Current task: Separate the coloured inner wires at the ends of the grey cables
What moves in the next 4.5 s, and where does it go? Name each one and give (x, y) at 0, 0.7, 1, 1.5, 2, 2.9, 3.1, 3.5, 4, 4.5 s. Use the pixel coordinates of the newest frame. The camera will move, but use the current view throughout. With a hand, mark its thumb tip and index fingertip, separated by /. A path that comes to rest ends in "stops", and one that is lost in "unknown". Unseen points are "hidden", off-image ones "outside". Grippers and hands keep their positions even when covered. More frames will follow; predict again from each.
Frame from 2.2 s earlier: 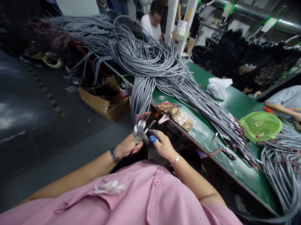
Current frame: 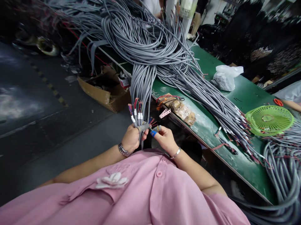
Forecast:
bunch of grey cables with coloured wire ends: (139, 121) (145, 121) (143, 120) (145, 120) (147, 122) (149, 115) (150, 115) (148, 116) stops
left hand: (148, 126)/(148, 128) (154, 126)/(151, 130) (153, 125)/(151, 128) (154, 127)/(150, 130) (155, 130)/(150, 135) (157, 123)/(155, 124) (157, 123)/(156, 124) (156, 125)/(154, 127) (156, 122)/(153, 124) (157, 122)/(155, 124)
right hand: (151, 132)/(154, 135) (156, 125)/(158, 125) (156, 126)/(158, 127) (161, 122)/(160, 124) (165, 120)/(162, 125) (170, 109)/(164, 113) (170, 109)/(165, 112) (173, 110)/(163, 114) (170, 110)/(164, 114) (170, 109)/(163, 112)

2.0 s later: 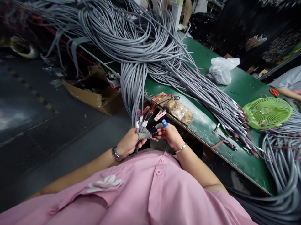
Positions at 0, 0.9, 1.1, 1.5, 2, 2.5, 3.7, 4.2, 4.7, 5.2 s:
bunch of grey cables with coloured wire ends: (141, 127) (143, 119) (143, 119) (141, 120) (140, 119) (140, 119) (139, 120) (141, 121) (140, 124) (145, 128)
left hand: (151, 134)/(146, 140) (152, 127)/(150, 128) (152, 127)/(151, 128) (151, 129)/(149, 131) (150, 126)/(148, 128) (151, 126)/(150, 128) (150, 126)/(149, 130) (151, 126)/(150, 129) (151, 129)/(148, 132) (155, 135)/(152, 140)
right hand: (160, 122)/(158, 127) (165, 109)/(159, 114) (165, 109)/(160, 114) (169, 110)/(158, 116) (165, 112)/(159, 116) (165, 109)/(158, 114) (164, 113)/(160, 115) (165, 110)/(159, 114) (166, 112)/(157, 119) (151, 131)/(155, 131)

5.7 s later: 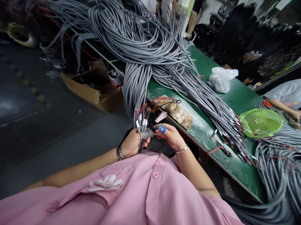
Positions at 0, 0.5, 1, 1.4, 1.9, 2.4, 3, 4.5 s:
bunch of grey cables with coloured wire ends: (142, 126) (142, 125) (144, 120) (146, 120) (141, 122) (141, 120) (144, 121) (140, 124)
left hand: (153, 133)/(149, 136) (153, 133)/(150, 136) (153, 128)/(152, 129) (155, 129)/(153, 130) (153, 130)/(151, 133) (152, 126)/(150, 129) (155, 128)/(151, 130) (151, 129)/(150, 132)
right hand: (159, 128)/(157, 129) (160, 124)/(161, 127) (168, 114)/(161, 120) (169, 112)/(161, 116) (167, 115)/(160, 118) (166, 115)/(161, 119) (168, 112)/(160, 116) (163, 119)/(157, 124)

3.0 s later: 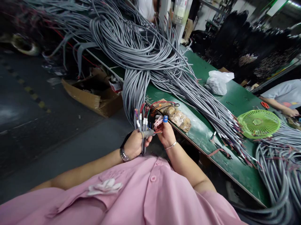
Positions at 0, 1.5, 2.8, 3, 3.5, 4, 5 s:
bunch of grey cables with coloured wire ends: (142, 125) (139, 128) (141, 131) (138, 130) (134, 127) (141, 124) (140, 128)
left hand: (153, 132)/(150, 134) (149, 133)/(148, 136) (151, 139)/(149, 142) (148, 135)/(147, 137) (144, 131)/(144, 133) (150, 131)/(151, 133) (150, 133)/(150, 134)
right hand: (166, 116)/(158, 119) (161, 123)/(156, 128) (150, 133)/(152, 134) (150, 131)/(153, 133) (157, 129)/(159, 132) (164, 120)/(160, 124) (165, 118)/(158, 120)

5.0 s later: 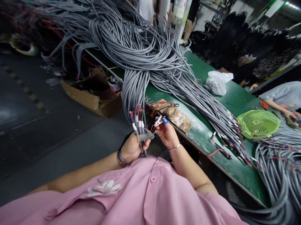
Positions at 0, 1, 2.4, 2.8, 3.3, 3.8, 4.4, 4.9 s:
bunch of grey cables with coloured wire ends: (139, 128) (138, 128) (138, 130) (140, 134) (138, 132) (137, 132) stops
left hand: (149, 134)/(149, 135) (149, 133)/(148, 134) (149, 135)/(148, 136) (151, 140)/(149, 142) (149, 137)/(148, 140) (147, 136)/(146, 138) (145, 135)/(147, 138) (146, 134)/(146, 134)
right hand: (165, 118)/(158, 121) (166, 118)/(158, 120) (160, 126)/(155, 132) (152, 134)/(154, 137) (152, 136)/(152, 134) (150, 135)/(151, 135) (151, 133)/(152, 133) (159, 127)/(155, 132)

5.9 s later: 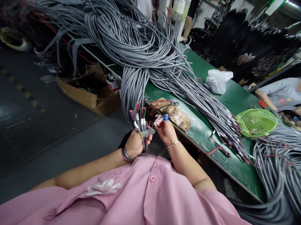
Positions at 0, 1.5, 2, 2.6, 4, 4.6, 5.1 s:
bunch of grey cables with coloured wire ends: (141, 125) (139, 125) (136, 124) (139, 124) (135, 127) (137, 129) (120, 126)
left hand: (151, 129)/(150, 129) (148, 130)/(149, 131) (148, 129)/(147, 129) (150, 129)/(149, 130) (147, 130)/(145, 128) (148, 132)/(150, 133) (133, 130)/(138, 128)
right hand: (166, 114)/(159, 119) (168, 115)/(157, 119) (163, 117)/(158, 119) (165, 115)/(159, 118) (162, 124)/(157, 125) (159, 133)/(159, 131) (171, 145)/(172, 144)

